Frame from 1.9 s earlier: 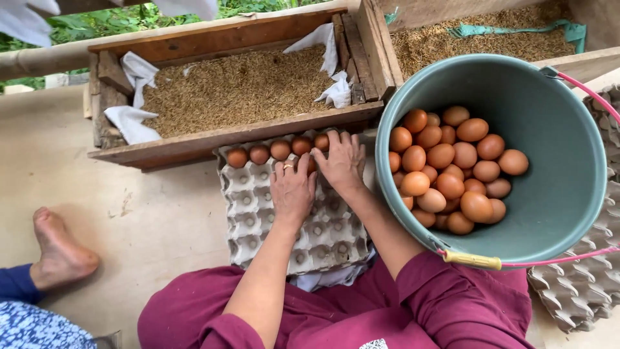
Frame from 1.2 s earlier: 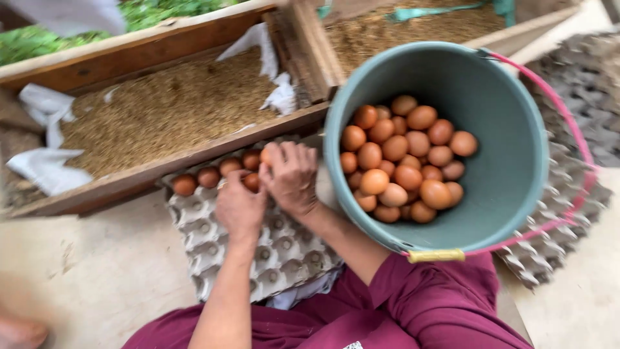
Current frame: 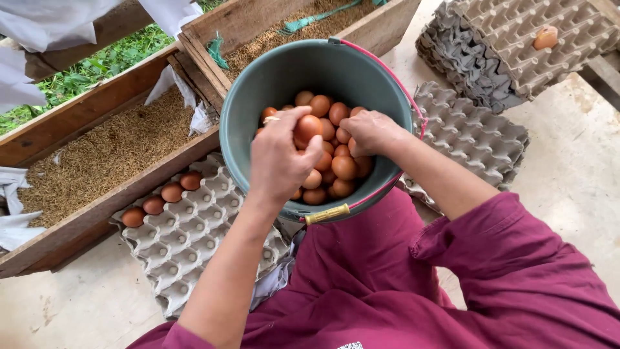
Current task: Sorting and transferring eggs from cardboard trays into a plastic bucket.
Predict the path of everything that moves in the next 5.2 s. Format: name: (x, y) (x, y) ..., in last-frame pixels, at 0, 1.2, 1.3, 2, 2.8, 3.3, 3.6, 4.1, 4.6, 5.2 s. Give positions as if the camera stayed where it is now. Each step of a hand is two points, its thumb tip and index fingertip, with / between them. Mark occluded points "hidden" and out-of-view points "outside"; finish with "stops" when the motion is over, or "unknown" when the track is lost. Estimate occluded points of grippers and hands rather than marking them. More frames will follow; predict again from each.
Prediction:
left hand: (317, 138)/(306, 110) (302, 168)/(302, 158) (306, 167)/(308, 155) (322, 175)/(312, 152) (319, 169)/(318, 163) (336, 180)/(325, 163) (333, 182)/(322, 176) (330, 178)/(321, 171) (208, 201)/(214, 195) (136, 226)/(119, 220)
right hand: (357, 145)/(354, 140) (342, 150)/(332, 135) (341, 152)/(332, 137) (336, 160)/(336, 155) (338, 161)/(336, 156) (346, 177)/(340, 156) (353, 183)/(342, 161) (342, 163)/(336, 152) (330, 123)/(330, 130) (183, 202)/(180, 196)

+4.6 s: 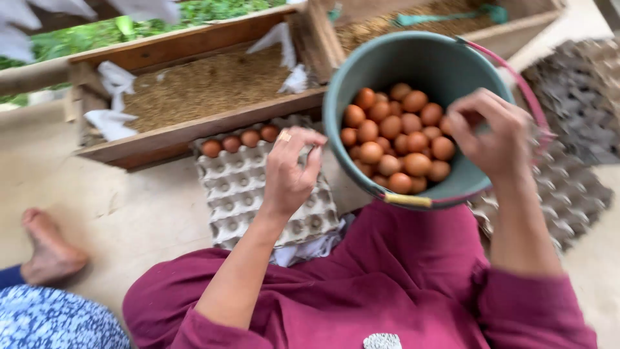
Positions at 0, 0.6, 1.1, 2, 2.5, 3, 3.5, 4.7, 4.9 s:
brown egg: (211, 148) (211, 148) (212, 146) (229, 164) (371, 94) (374, 94) hidden hidden hidden
brown egg: (269, 133) (269, 133) (267, 131) (406, 74) (388, 97) hidden hidden hidden hidden
left hand: (317, 148)/(324, 144) (216, 155)/(204, 144) (224, 150)/(206, 145) (236, 169)/(223, 156) (374, 108)/(369, 76) (379, 106)/(374, 73) (363, 91)/(366, 51) (229, 168)/(219, 155) (239, 158)/(223, 144)
right hand: (454, 113)/(451, 119) (264, 147)/(263, 141) (263, 138)/(269, 129) (402, 93)/(397, 69) (384, 107)/(391, 90) (379, 83)/(381, 72) (388, 120)/(403, 98) (253, 171)/(248, 159) (250, 155)/(249, 139)

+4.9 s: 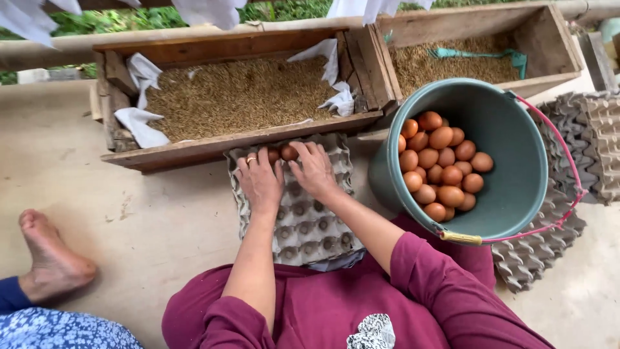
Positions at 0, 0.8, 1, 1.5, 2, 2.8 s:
brown egg: (271, 155) (266, 154) (265, 155) (280, 153) (436, 177) (470, 164)
brown egg: (289, 152) (287, 151) (292, 149) (444, 189) (441, 180) hidden
left hand: (278, 166)/(264, 151) (274, 162)/(258, 151) (272, 163)/(257, 152) (284, 164)/(272, 145) (433, 189)/(436, 161) (471, 173)/(475, 141)
right hand: (291, 165)/(291, 148) (287, 161)/(286, 143) (290, 159)/(294, 141) (445, 209)/(452, 186) (444, 193)/(445, 174) (458, 168)/(457, 150)

